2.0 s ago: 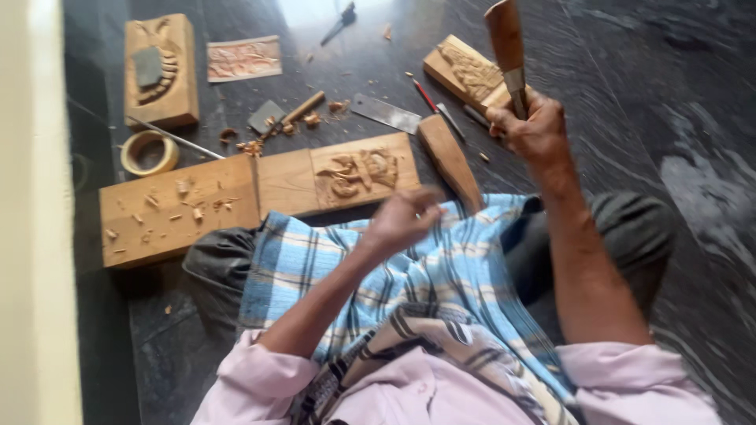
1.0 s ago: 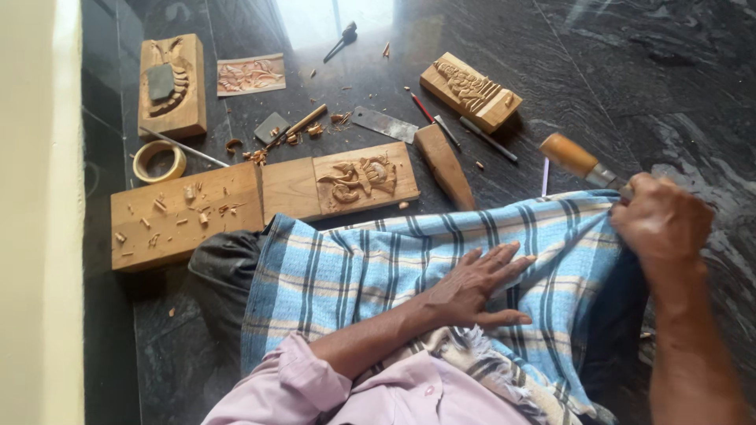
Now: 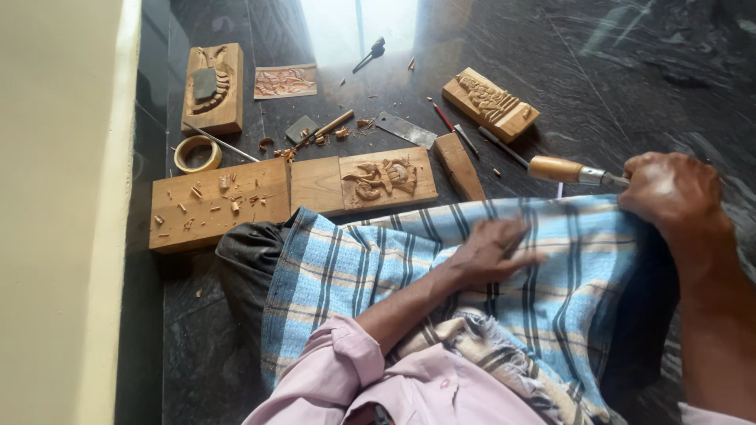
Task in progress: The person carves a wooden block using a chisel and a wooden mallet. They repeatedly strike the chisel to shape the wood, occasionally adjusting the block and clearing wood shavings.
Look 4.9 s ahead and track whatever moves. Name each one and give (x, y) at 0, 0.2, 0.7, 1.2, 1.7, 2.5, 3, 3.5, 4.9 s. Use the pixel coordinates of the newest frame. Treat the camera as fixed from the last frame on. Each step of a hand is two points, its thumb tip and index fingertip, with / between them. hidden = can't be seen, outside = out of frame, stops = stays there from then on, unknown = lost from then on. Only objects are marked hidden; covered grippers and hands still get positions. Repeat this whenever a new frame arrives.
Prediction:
wooden-handled chisel: (587, 175) (558, 117) (410, 120) (389, 89) (408, 127) (426, 146) (425, 146) (425, 147) (413, 129)
wooden mallet: (458, 168) (458, 168) (458, 168) (427, 183) (511, 120) (513, 110) (483, 119) (486, 110) (487, 101)
blue plaid towel: (449, 277) (437, 282) (427, 264) stops
left hand: (542, 262)/(530, 235) (530, 282)/(523, 242) (408, 106)/(416, 107) (401, 53)/(404, 57) (444, 94)/(440, 103) (450, 139)/(450, 131) (449, 138)/(449, 132) (448, 138)/(449, 130) (452, 108)/(439, 111)
right hand: (623, 190)/(631, 188) (573, 148)/(589, 152) (438, 137)/(435, 143) (430, 219)/(454, 185) (497, 144)/(502, 139) (493, 135)/(511, 110) (478, 145)/(495, 105) (474, 141)/(491, 103) (473, 130)/(493, 92)

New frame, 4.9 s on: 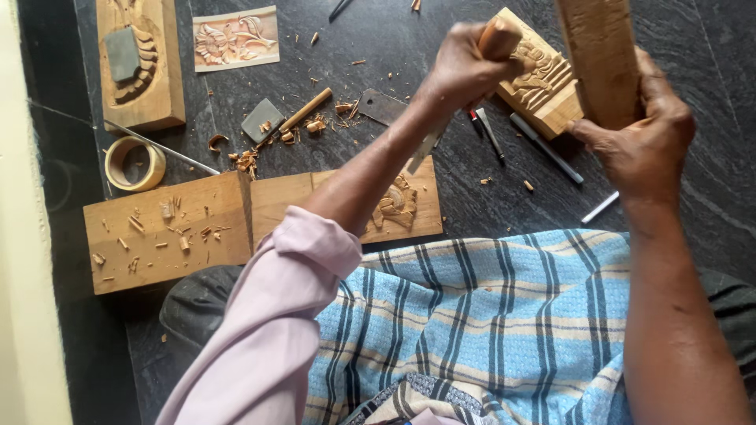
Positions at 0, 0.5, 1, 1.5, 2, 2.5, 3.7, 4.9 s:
wooden-handled chisel: (461, 92) (456, 103) (469, 108) (469, 111) (469, 114) (470, 114) (428, 95) (416, 95)
wooden mallet: (602, 65) (609, 68) (562, 79) (563, 81) (585, 74) (561, 82) (573, 67) (595, 33)
left hand: (530, 57)/(507, 60) (506, 79)/(497, 72) (505, 95)/(508, 83) (507, 98)/(510, 82) (504, 103)/(506, 89) (508, 104)/(506, 90) (475, 47)/(464, 51) (442, 46)/(435, 40)
right hand: (565, 114)/(619, 45) (568, 111)/(622, 45) (551, 115)/(596, 50) (550, 128)/(597, 64) (548, 122)/(587, 61) (552, 125)/(587, 60) (545, 119)/(594, 48) (548, 66)/(595, 5)

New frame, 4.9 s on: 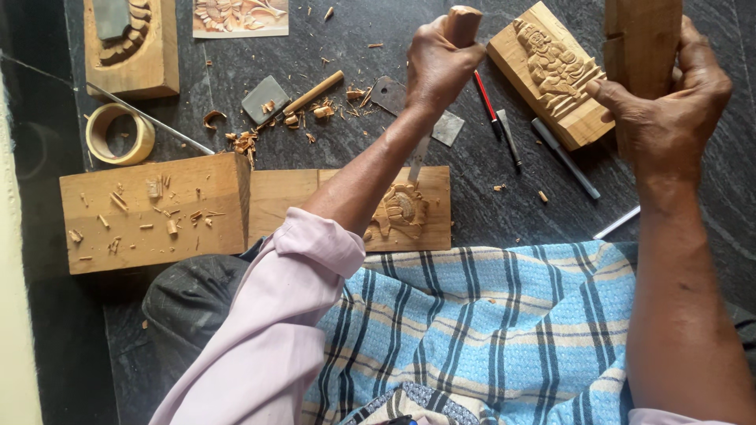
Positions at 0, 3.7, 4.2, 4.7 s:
wooden-handled chisel: (439, 94) (381, 105) (406, 112) (405, 131)
wooden mallet: (643, 53) hidden hidden (446, 36)
left hand: (473, 47)/(467, 39) (385, 49)/(379, 57) (418, 63)/(413, 62) (419, 84)/(412, 88)

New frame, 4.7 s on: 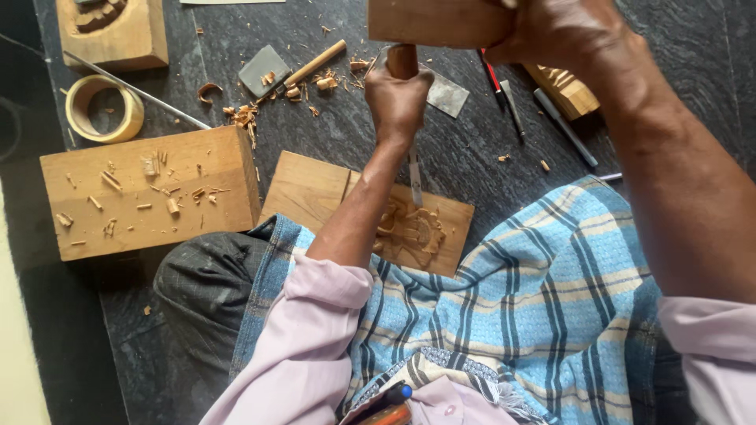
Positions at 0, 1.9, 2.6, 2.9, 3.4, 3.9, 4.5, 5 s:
wooden-handled chisel: (409, 118) (405, 104) (447, 111) (484, 126) (493, 108) (456, 164) (461, 162) (469, 167)
wooden mallet: (455, 21) (591, 12) (678, 80) (594, 69) (725, 117) (663, 160) (651, 161) (649, 167)
left hand: (423, 70)/(416, 74) (406, 40)/(402, 47) (495, 44)/(477, 64) (531, 88)/(524, 79) (536, 95)/(536, 64) (512, 149)/(500, 136) (516, 151)/(504, 145) (525, 163)/(511, 152)
right hand: (493, 54)/(498, 2) (565, 25)/(575, 16) (626, 106)/(689, 48) (592, 112)/(639, 45) (663, 142)/(717, 120) (610, 215)/(659, 187) (603, 215)/(651, 185) (605, 220)/(660, 186)

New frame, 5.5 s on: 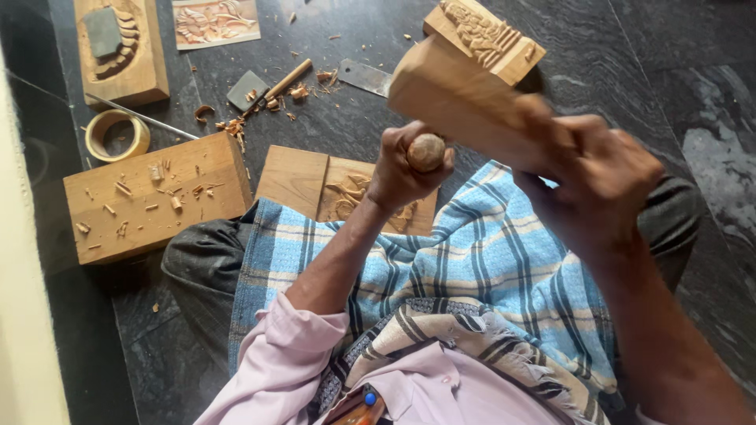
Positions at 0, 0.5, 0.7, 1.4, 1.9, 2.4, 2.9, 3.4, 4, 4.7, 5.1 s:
wooden-handled chisel: (422, 162) (411, 172) (355, 110) (397, 127) (398, 130) (402, 131) (404, 131) (405, 131) (421, 161) (352, 105) (403, 99)
wooden mallet: (482, 112) (456, 145) (536, 101) (523, 116) (516, 120) (513, 122) (510, 123) (509, 122) (504, 104) (549, 108) (545, 108)
left hand: (449, 155)/(443, 148) (440, 161)/(431, 146) (381, 82)/(379, 78) (434, 109)/(421, 102) (435, 112)/(424, 106) (438, 113)/(427, 107) (440, 113)/(430, 107) (442, 114)/(431, 108) (450, 151)/(440, 147) (391, 86)/(369, 53) (450, 87)/(432, 63)
right hand: (506, 158)/(526, 113) (488, 176)/(499, 139) (505, 165)/(557, 108) (502, 174)/(542, 116) (497, 179)/(538, 116) (499, 181)/(540, 120) (498, 183)/(537, 121) (497, 183)/(537, 120) (518, 160)/(541, 118) (518, 166)/(578, 109) (519, 171)/(570, 116)

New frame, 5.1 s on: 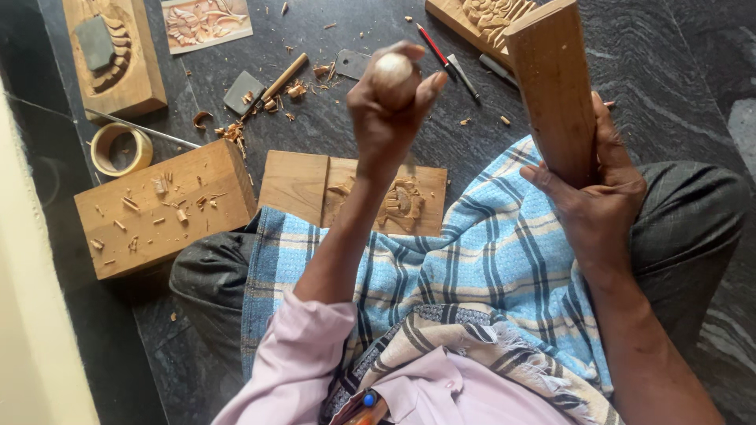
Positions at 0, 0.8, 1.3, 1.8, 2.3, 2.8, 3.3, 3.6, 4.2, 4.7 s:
wooden-handled chisel: (393, 94) (481, 140) (481, 138) (479, 133) (482, 130) (481, 130) (479, 134) (483, 151) (521, 149) (289, 131)
wooden mallet: (555, 97) (653, 136) (637, 103) (652, 97) (653, 84) (634, 76) (591, 69) (586, 82) (654, 65) (455, 120)
left hand: (445, 78)/(424, 52) (536, 110)/(519, 117) (535, 98)/(519, 111) (528, 92)/(518, 100) (530, 89)/(516, 94) (525, 88)/(514, 94) (525, 93)/(516, 102) (532, 120)/(524, 126) (598, 131)/(581, 131) (348, 103)/(346, 110)
right hand: (526, 169)/(584, 105) (614, 144)/(627, 154) (598, 135)/(615, 144) (608, 140)/(626, 141) (602, 129)/(645, 106) (580, 127)/(623, 100) (547, 137)/(592, 68) (563, 145)/(604, 74) (606, 122)/(645, 80) (455, 166)/(464, 164)

